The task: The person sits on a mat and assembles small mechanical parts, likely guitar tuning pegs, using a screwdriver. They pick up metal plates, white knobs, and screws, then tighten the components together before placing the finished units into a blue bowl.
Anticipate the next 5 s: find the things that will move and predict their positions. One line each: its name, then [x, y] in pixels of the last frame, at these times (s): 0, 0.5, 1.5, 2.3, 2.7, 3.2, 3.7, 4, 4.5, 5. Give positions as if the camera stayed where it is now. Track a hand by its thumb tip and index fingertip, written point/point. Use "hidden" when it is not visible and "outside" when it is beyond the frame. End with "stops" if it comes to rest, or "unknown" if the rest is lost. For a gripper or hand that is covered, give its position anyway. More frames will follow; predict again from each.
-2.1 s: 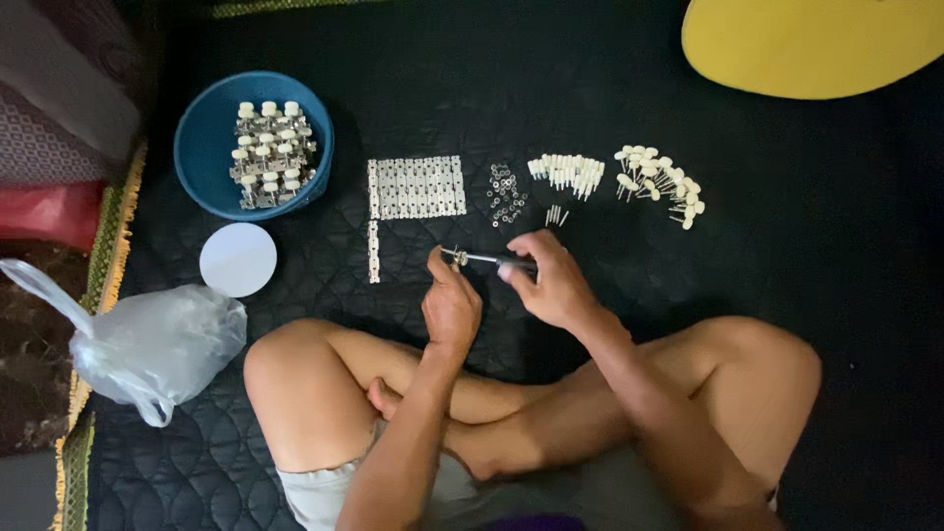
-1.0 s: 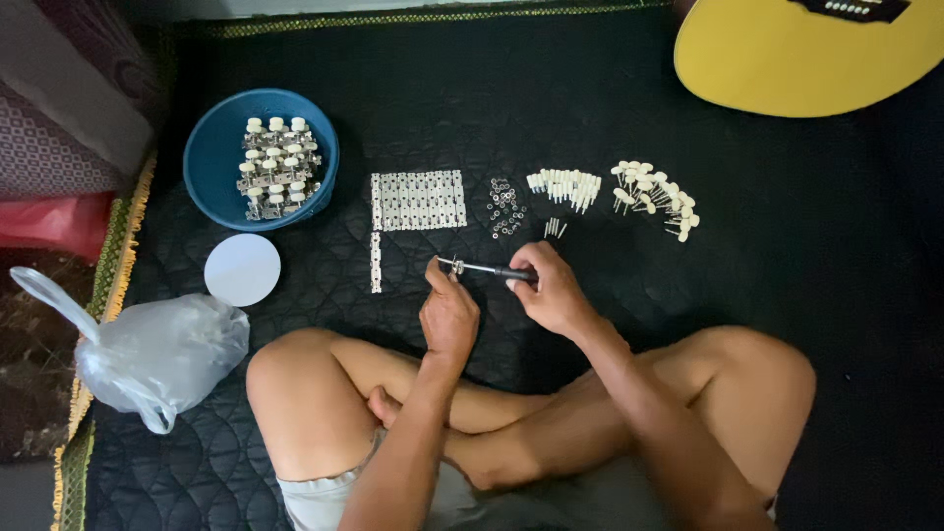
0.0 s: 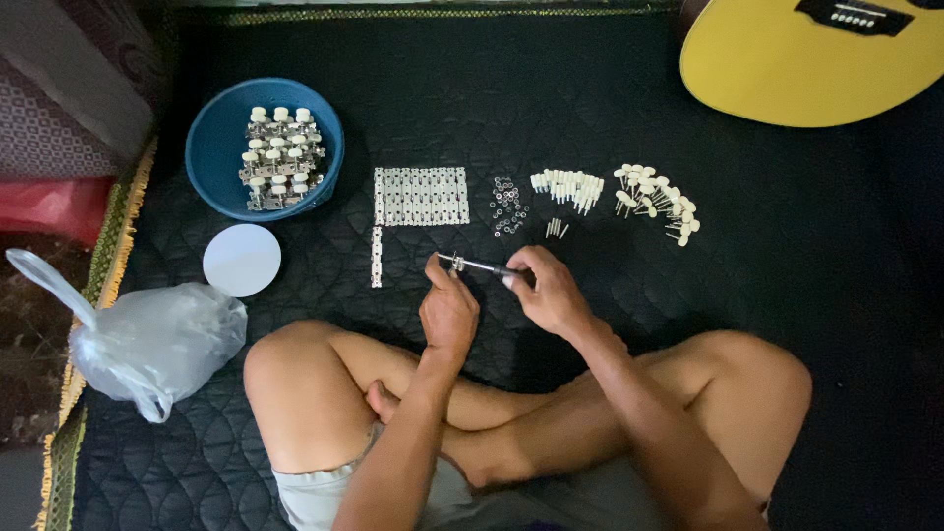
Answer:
black-handled screwdriver: [497, 270] [497, 273] [504, 283] [502, 283] [540, 267] stops
metal tuner plate assembly: [456, 264] [459, 264] [465, 270] [471, 273] [448, 270] [458, 290] [465, 277] [464, 266] [473, 275] [484, 276]
white tuning knob with shaft: [683, 240] [683, 240] [683, 240] [683, 240] [683, 240] [683, 240] [686, 233] [683, 235] [547, 245] [513, 291]
left hand: [454, 278]/[435, 256] [455, 278]/[438, 256] [462, 280]/[448, 256] [465, 287]/[467, 257] [447, 279]/[449, 257] [459, 285]/[457, 259] [469, 281]/[465, 264] [469, 281]/[473, 264] [475, 284]/[484, 270] [484, 292]/[496, 274]
right hand: [508, 281]/[507, 264] [508, 274]/[507, 274] [501, 286]/[504, 281] [506, 283]/[506, 293] [534, 273]/[534, 264] [677, 227]/[691, 235] [676, 236]/[688, 246] [666, 234]/[683, 247] [550, 244]/[555, 230] [516, 292]/[508, 278]

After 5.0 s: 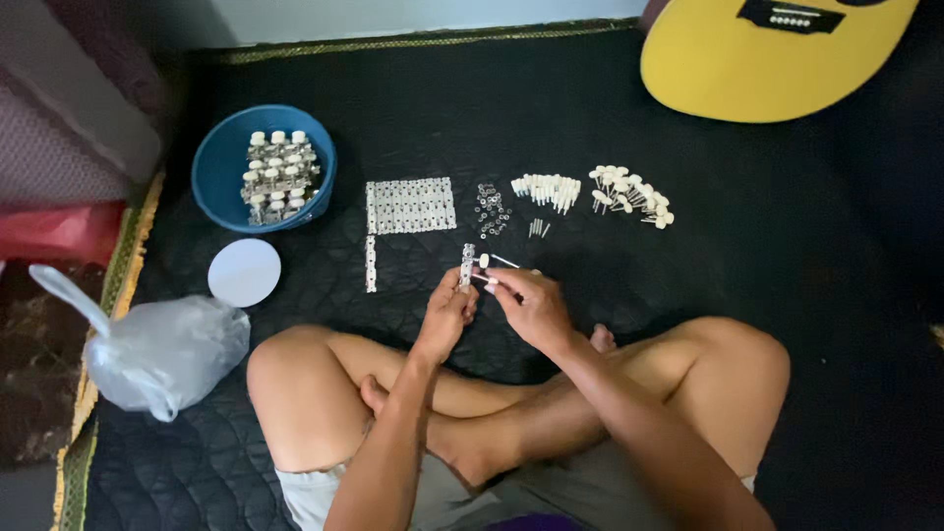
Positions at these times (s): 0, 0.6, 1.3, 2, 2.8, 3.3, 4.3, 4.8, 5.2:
metal tuner plate assembly: [466, 274] [473, 271] [463, 271] [465, 275] [462, 275] [464, 276] [442, 267] [442, 261] [467, 263]
white tuning knob with shaft: [490, 282] [486, 277] [476, 280] [476, 282] [474, 281] [475, 287] [454, 260] [453, 252] [479, 254]
small metal gear: hidden hidden hidden hidden hidden hidden hidden [492, 239] [493, 266]
left hand: [468, 289]/[478, 272] [473, 286]/[485, 269] [461, 277]/[476, 282] [461, 283]/[476, 282] [459, 283]/[471, 283] [459, 284]/[473, 282] [446, 271]/[446, 260] [443, 261]/[446, 252] [464, 262]/[471, 254]
right hand: [495, 284]/[486, 271] [485, 279]/[474, 273] [478, 287]/[470, 274] [477, 284]/[477, 289] [478, 288]/[472, 282] [477, 279]/[477, 293] [479, 242]/[482, 238] [491, 241]/[495, 238] [496, 268]/[492, 262]

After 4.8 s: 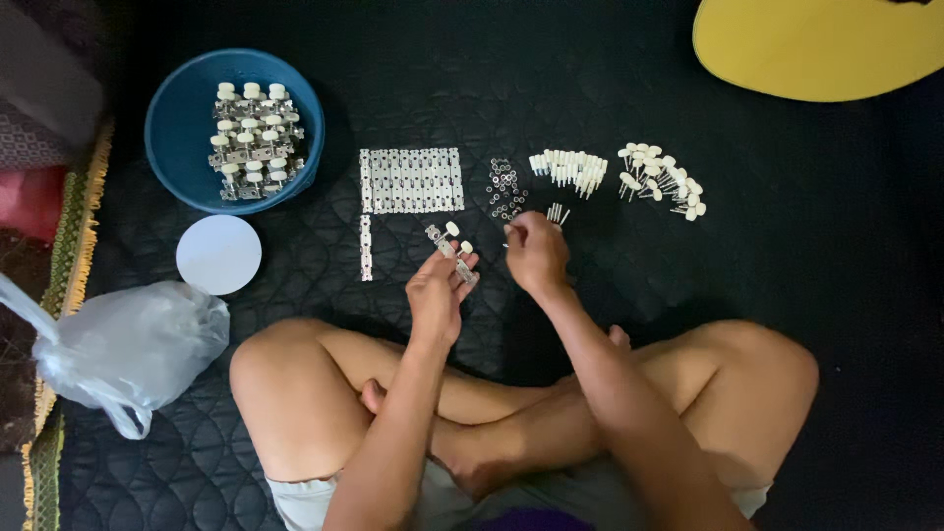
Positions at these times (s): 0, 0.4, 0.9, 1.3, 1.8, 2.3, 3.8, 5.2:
metal tuner plate assembly: [451, 254] [480, 258] [483, 269] [489, 274] [501, 269] [508, 269] [498, 270] [493, 271]
white tuning knob with shaft: [466, 246] [496, 251] [500, 266] [502, 277] [506, 290] [513, 293] [501, 292] [499, 288]
small metal gear: [507, 227] [513, 270] [516, 273] [504, 277] [504, 273] [508, 275] hidden hidden
left hand: [453, 254]/[455, 242] [477, 258]/[485, 246] [478, 267]/[492, 261] [481, 270]/[496, 273] [490, 272]/[506, 275] [497, 274]/[507, 286] [478, 263]/[491, 272] [479, 274]/[493, 278]
right hand: [506, 229]/[510, 226] [516, 272]/[512, 265] [519, 271]/[518, 268] [508, 274]/[508, 274] [508, 273]/[510, 270] [513, 279]/[509, 271] [507, 282]/[501, 278] [492, 284]/[488, 273]

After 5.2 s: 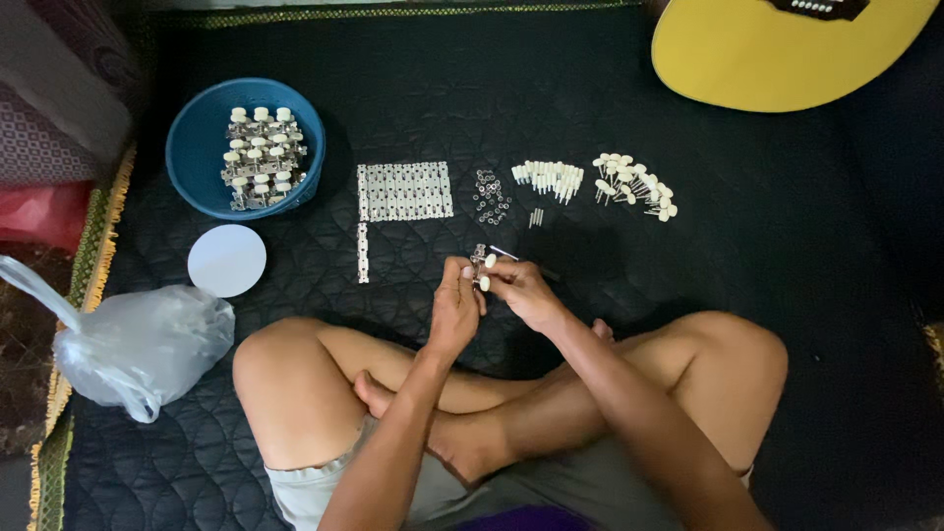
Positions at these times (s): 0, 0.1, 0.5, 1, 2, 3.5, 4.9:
left hand: [465, 269]/[477, 273] [465, 268]/[477, 272] [468, 270]/[481, 273] [476, 274]/[485, 278] [469, 268]/[484, 270] [486, 286]/[472, 258] [486, 293]/[477, 272]
right hand: [477, 279]/[473, 270] [480, 279]/[477, 269] [498, 259]/[495, 244] [490, 274]/[482, 266] [505, 257]/[501, 249] [494, 266]/[493, 261] [503, 265]/[499, 259]

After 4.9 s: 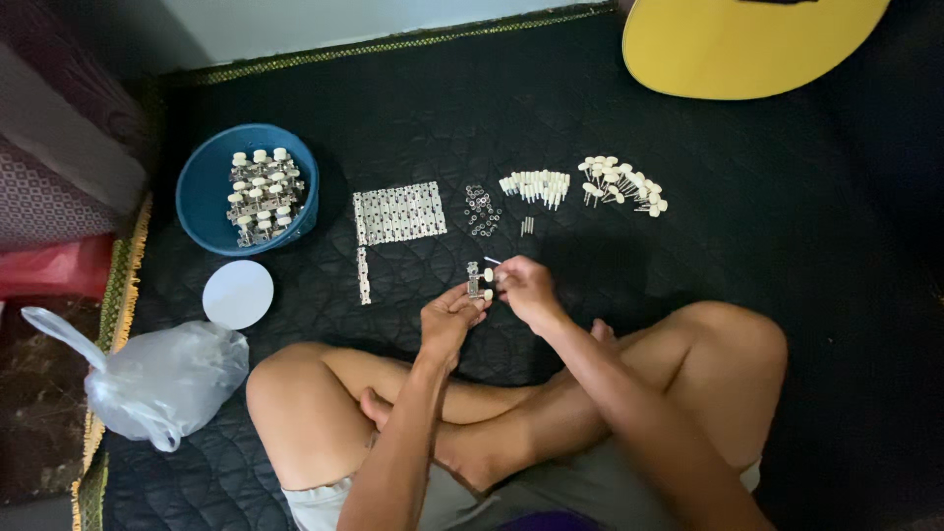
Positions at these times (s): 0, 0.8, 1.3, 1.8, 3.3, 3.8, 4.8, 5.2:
black-handled screwdriver: [494, 261] [494, 261] [494, 261] [494, 261] [455, 302] [453, 300] [447, 309] [445, 309]
right hand: [498, 275]/[494, 269] [483, 287]/[472, 285] [480, 287]/[469, 286] [480, 288]/[471, 286] [499, 282]/[492, 270] [498, 283]/[491, 272] [495, 288]/[485, 280] [492, 290]/[483, 283]

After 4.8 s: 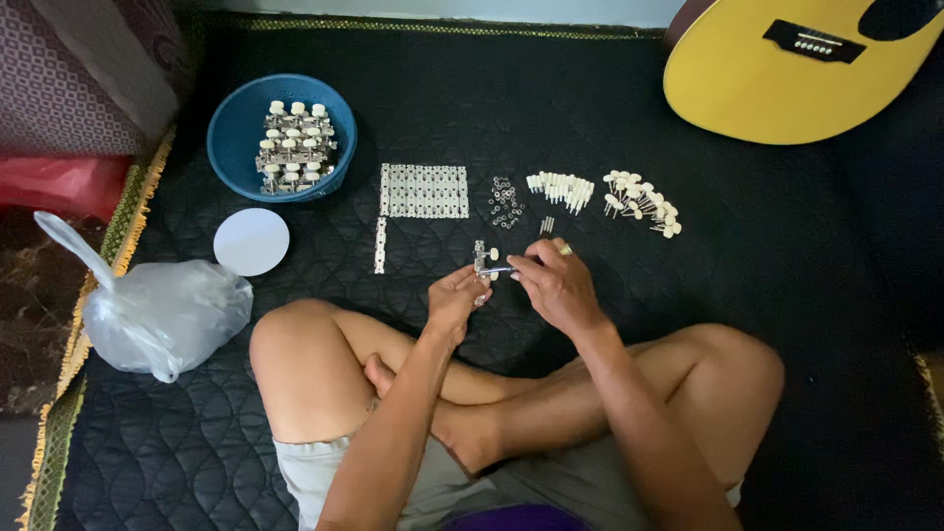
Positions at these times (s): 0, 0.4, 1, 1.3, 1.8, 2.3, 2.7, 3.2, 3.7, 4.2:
right hand: [519, 274]/[511, 265] [517, 276]/[509, 268] [524, 271]/[519, 264] [520, 273]/[516, 266] [520, 272]/[517, 269] [517, 277]/[512, 271] [503, 283]/[512, 275] [512, 283]/[518, 280] stops

